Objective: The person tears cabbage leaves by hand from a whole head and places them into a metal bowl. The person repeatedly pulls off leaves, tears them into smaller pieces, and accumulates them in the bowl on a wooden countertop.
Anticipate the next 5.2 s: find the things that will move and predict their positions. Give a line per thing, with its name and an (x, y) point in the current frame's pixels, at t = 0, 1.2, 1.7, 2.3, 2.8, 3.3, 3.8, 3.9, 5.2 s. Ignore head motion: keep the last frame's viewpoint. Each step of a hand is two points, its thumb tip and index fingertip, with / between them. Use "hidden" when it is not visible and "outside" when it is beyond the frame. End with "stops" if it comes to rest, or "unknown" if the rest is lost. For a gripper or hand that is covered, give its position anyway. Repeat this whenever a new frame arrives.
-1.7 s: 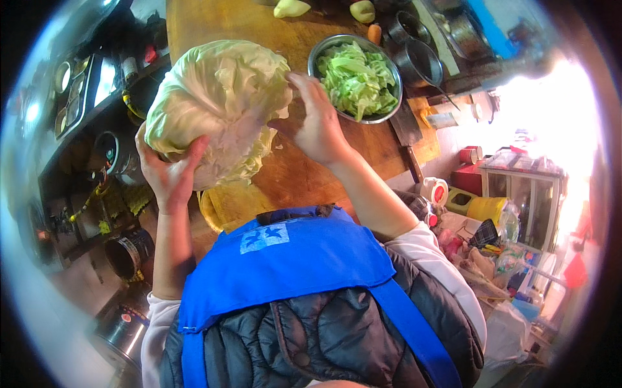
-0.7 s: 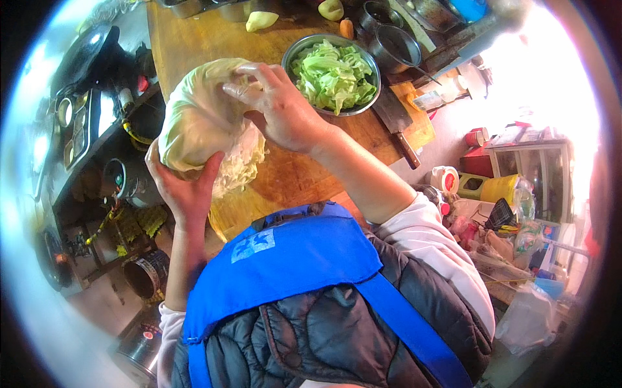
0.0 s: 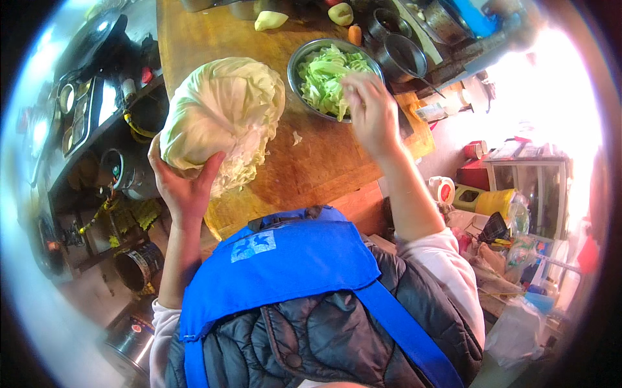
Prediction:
cabbage head: (223, 121) (234, 124) (240, 141) (247, 151) (252, 152) (248, 143) (246, 122) (246, 119) (224, 88)
large green cabbage leaf: hidden hidden hidden hidden (259, 156) (286, 218) (349, 132) (351, 134) (300, 145)
left hand: (220, 153)/(165, 129) (239, 171)/(184, 139) (227, 186)/(225, 182) (234, 200)/(200, 157) (241, 188)/(211, 149) (251, 198)/(235, 159) (233, 170)/(211, 127) (228, 164)/(205, 123) (192, 101)/(179, 79)
right hand: (348, 100)/(341, 92) (271, 95)/(283, 82) (281, 128)/(286, 115) (304, 158)/(313, 153) (310, 188)/(305, 144) (311, 201)/(303, 191) (362, 155)/(353, 136) (364, 151)/(356, 133) (261, 124)/(256, 113)

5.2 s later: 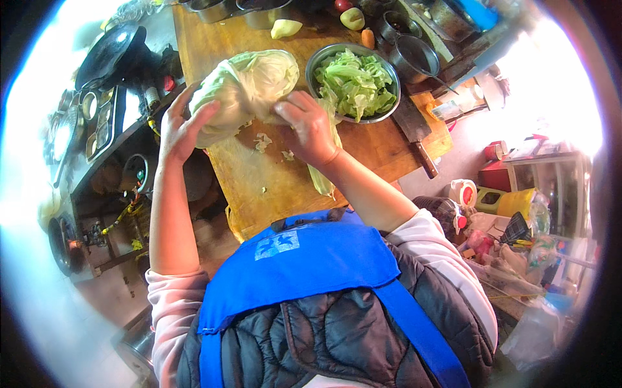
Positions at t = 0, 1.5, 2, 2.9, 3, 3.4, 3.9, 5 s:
cabbage head: (245, 92) (218, 88) (222, 83) (210, 92) (215, 84) (214, 80) (214, 80) (227, 123)
pale crinkled cabbage leaf: hidden hidden hidden (273, 172) (278, 191) (253, 188) stops
left hand: (215, 104)/(202, 85) (223, 101)/(194, 59) (216, 96)/(194, 74) (247, 131)/(248, 124) (265, 145)/(265, 140) (286, 157)/(257, 132) (250, 129)/(257, 137) (219, 161)/(215, 149)
right hand: (282, 126)/(276, 115) (245, 99)/(237, 43) (244, 86)/(237, 40) (236, 88)/(233, 44) (237, 78)/(235, 37) (230, 70)/(232, 34) (233, 70)/(233, 36) (257, 115)/(248, 89)

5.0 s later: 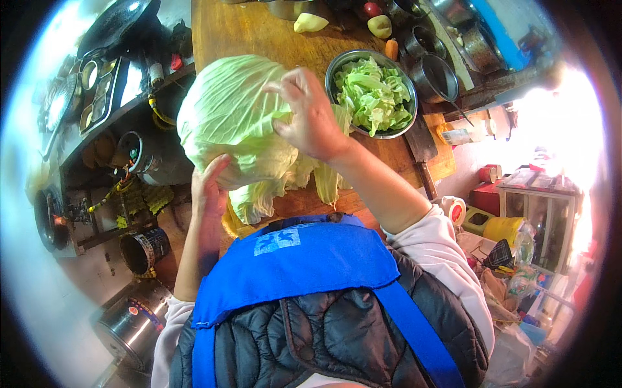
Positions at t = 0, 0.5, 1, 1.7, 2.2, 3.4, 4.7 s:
cabbage head: (238, 118) (241, 144) (215, 144) (217, 151) (155, 150) (158, 128) (223, 123)
broad light green cabbage leaf: hidden (274, 63) (296, 57) (327, 188) stops
left hand: (223, 157)/(220, 142) (202, 202)/(199, 167) (171, 201)/(189, 169) (178, 188)/(206, 164) (192, 174)/(224, 160) (204, 170)/(222, 152) (185, 198)/(182, 166)
right hand: (273, 116)/(268, 86) (341, 37)/(336, 41) (376, 65)/(373, 71) (292, 100)/(292, 54) (291, 153)/(315, 91) (272, 186)/(278, 169) (320, 112)/(331, 91)

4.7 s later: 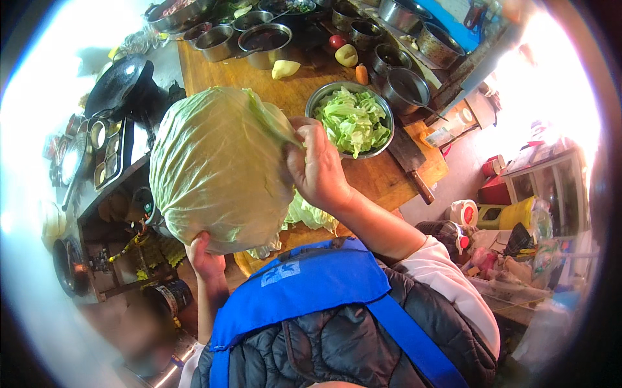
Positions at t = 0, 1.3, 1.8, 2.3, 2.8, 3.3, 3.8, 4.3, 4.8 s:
cabbage head: (224, 170) (166, 187) (196, 147) (189, 156) (204, 170) (189, 190) (202, 177) (213, 173) (190, 190)
left hand: (198, 236)/(193, 210) (196, 229)/(206, 208) (198, 205)/(223, 167) (195, 213)/(215, 179) (205, 215)/(223, 195) (210, 223)/(223, 217) (183, 231)/(189, 208) (192, 237)/(185, 210) (203, 234)/(220, 219)
right hand: (296, 145)/(301, 125) (336, 138)/(334, 142) (312, 167)/(310, 173) (293, 196)/(287, 174) (280, 214)/(276, 208) (266, 169)/(269, 129) (249, 204)/(257, 124) (283, 135)/(268, 126) (269, 153)/(259, 162)

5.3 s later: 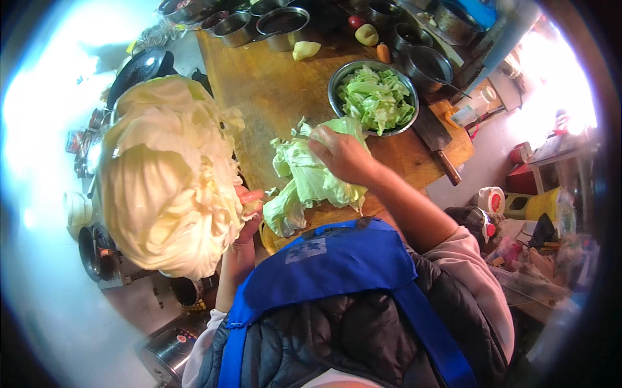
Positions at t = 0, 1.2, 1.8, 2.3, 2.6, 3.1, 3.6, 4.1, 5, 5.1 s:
cabbage head: (170, 177) (185, 172) (184, 206) (199, 250) (210, 263) (196, 273) (207, 259) (210, 263) (244, 184) (246, 183)
left hand: (213, 199)/(218, 196) (222, 205)/(230, 198) (215, 234)/(223, 217) (215, 281)/(222, 261) (236, 293)/(228, 274) (234, 296)/(205, 295) (234, 298)/(211, 283) (219, 314)/(212, 292) (237, 244)/(221, 220) (236, 238)/(222, 214)
right hand: (311, 148)/(315, 137) (289, 149)/(265, 100) (216, 178)/(217, 161) (219, 234)/(225, 226) (232, 255)/(238, 251) (251, 261)/(264, 259) (244, 293)/(243, 282) (258, 244)/(254, 234) (272, 282)/(270, 280) (285, 288)/(285, 285)

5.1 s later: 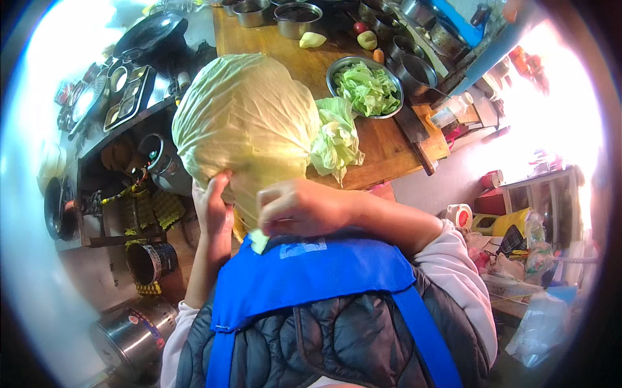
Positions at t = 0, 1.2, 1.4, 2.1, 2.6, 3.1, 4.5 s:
cabbage head: (245, 124) (254, 96) (263, 104) (245, 96) (229, 93) (229, 93) (239, 91)
small torn cabbage leaf: hidden hidden hidden (305, 88) (333, 138) hidden hidden
left hand: (223, 176)/(212, 154) (173, 126)/(204, 109) (212, 126)/(225, 117) (207, 121)/(214, 112) (189, 118)/(207, 105) (197, 120)/(204, 109) (192, 120)/(209, 108)
right hand: (271, 224)/(271, 220) (300, 56)/(291, 62) (295, 82)/(323, 57) (301, 102)/(307, 80) (329, 142)/(333, 126) (253, 117)/(252, 69) (279, 129)/(299, 77)

